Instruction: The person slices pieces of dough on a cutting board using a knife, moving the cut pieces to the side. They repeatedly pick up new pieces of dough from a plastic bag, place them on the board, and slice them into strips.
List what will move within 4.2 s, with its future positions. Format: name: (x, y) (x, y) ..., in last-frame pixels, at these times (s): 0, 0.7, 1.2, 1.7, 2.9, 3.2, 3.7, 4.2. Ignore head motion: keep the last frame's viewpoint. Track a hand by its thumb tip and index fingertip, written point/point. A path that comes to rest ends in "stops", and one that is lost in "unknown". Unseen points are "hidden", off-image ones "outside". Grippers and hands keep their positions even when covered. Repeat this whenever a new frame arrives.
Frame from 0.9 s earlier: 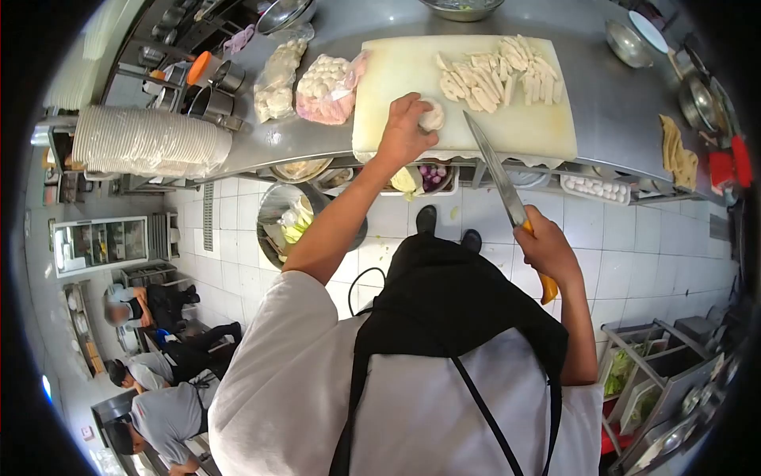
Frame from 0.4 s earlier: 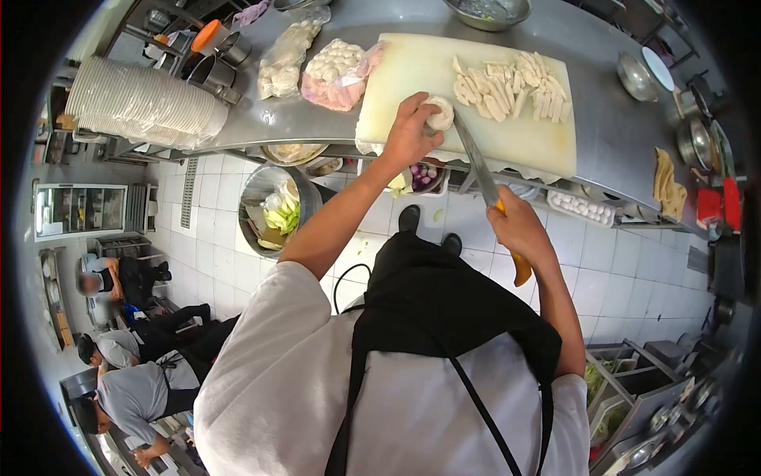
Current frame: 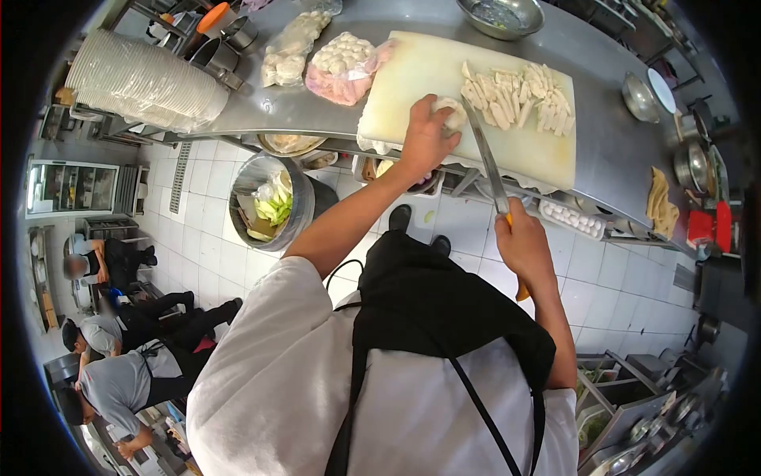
long knife with orange handle: (498, 195) (481, 171) (487, 179) (484, 157) (471, 159) (468, 142) (472, 163) (468, 131)
round white piece of dough: (448, 114) (447, 113) (437, 115) (439, 112) (432, 113) stops
left hand: (454, 131)/(449, 112) (441, 116)/(441, 106) (440, 116)/(438, 106) (435, 112)/(434, 105) (432, 110)/(431, 105) (431, 111)/(431, 108) (430, 110)/(430, 106) (433, 113)/(429, 102)
right hand: (500, 219)/(507, 210) (486, 190)/(492, 185) (492, 199)/(499, 194) (487, 172)/(493, 172) (474, 173)/(480, 173) (472, 156)/(479, 158) (477, 181)/(484, 179) (472, 145)/(478, 147)

